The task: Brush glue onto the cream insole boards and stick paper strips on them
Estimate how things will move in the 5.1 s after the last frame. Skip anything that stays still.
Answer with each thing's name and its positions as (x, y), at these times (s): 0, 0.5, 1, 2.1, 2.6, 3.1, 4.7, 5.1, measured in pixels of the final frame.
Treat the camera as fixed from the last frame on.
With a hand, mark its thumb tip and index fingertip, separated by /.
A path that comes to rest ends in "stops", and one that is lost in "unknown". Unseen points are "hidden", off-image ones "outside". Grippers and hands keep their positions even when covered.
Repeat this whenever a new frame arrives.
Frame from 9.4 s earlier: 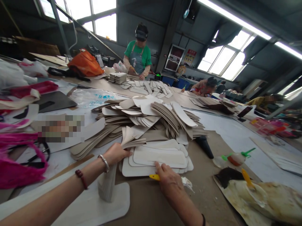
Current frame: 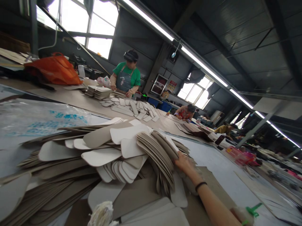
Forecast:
stack of cream insole boards: (170, 149) (208, 181) outside hidden hidden hidden hidden hidden
right hand: (175, 160)/(176, 156) (205, 185)/(207, 185) unknown

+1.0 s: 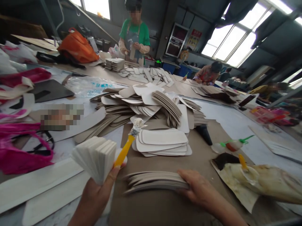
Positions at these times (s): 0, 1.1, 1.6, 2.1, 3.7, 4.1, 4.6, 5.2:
yellow-handled glue brush: (125, 151) (138, 154) (160, 175) (195, 206) (183, 222) (187, 221) (210, 218) outside
bundle of paper strips: (97, 166) (110, 176) (110, 196) (109, 220) (114, 222) (113, 211) (114, 207) (111, 209)
stack of cream insole boards: (157, 181) (166, 196) (166, 213) stops
single cream insole board: hidden (166, 202) (167, 210) stops
left hand: (121, 165)/(122, 162) (136, 174)/(133, 170) unknown
right hand: (179, 190)/(177, 184) (186, 191)/(184, 182) (179, 214)/(172, 196) (198, 200)/(188, 197) (174, 215)/(173, 213) (179, 214)/(175, 213) (204, 211)/(201, 208) outside/(206, 213)

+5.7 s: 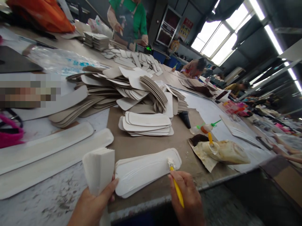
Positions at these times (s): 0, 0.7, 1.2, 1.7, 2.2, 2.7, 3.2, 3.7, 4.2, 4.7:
yellow-handled glue brush: (175, 182) (156, 195) (192, 178) (170, 182) (138, 188) (159, 189) (153, 175) (139, 168) (137, 170) (178, 165)
bundle of paper strips: (99, 179) (98, 183) (98, 180) (77, 200) (93, 204) (102, 201) (91, 187) (97, 181) (102, 175) (99, 177)
single paper strip: hidden hidden hidden hidden (118, 181) (142, 183) (149, 189) (154, 184) (150, 187) (144, 171)
left hand: (118, 179)/(114, 181) (117, 178)/(114, 195) (117, 178)/(113, 195) (102, 190)/(102, 211) (119, 205)/(127, 190) (121, 200)/(124, 205) (116, 182)/(113, 186) (116, 180)/(115, 186) (122, 177)/(119, 178) (117, 177)/(105, 194)
right hand: (171, 184)/(168, 176) (156, 187)/(149, 189) (188, 174)/(186, 171) unknown

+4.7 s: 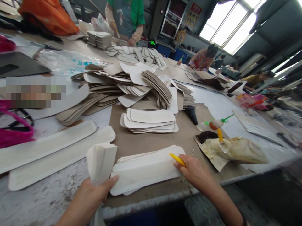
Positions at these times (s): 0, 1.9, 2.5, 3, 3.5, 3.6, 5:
yellow-handled glue brush: (182, 163) hidden hidden hidden (151, 171) (151, 171) (234, 143)
bundle of paper strips: (101, 173) (19, 211) (13, 215) (65, 196) (101, 183) (102, 182) hidden
single cream insole board: (147, 171) (95, 157) (86, 156) (67, 156) stops
single paper strip: (146, 168) (97, 156) (87, 155) (67, 155) stops
left hand: (118, 173)/(107, 190) (53, 173)/(49, 185) (47, 173)/(42, 183) unknown

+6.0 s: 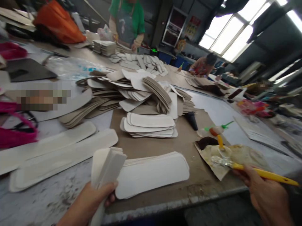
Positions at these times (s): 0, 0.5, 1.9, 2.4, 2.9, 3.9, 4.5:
yellow-handled glue brush: (252, 171) (158, 179) (190, 184) (172, 203) (182, 188) (130, 200) (145, 192)
bundle of paper strips: (105, 179) (100, 187) hidden (102, 188) (101, 189) (88, 201) (96, 198)
left hand: (119, 177)/(112, 198) (117, 186)/(112, 195) unknown
right hand: (239, 159)/(240, 164) (152, 174)/(153, 175) (187, 182)/(183, 176) (168, 195)/(164, 190) (179, 184)/(177, 181) (111, 198)/(118, 198) (133, 175)/(136, 179)

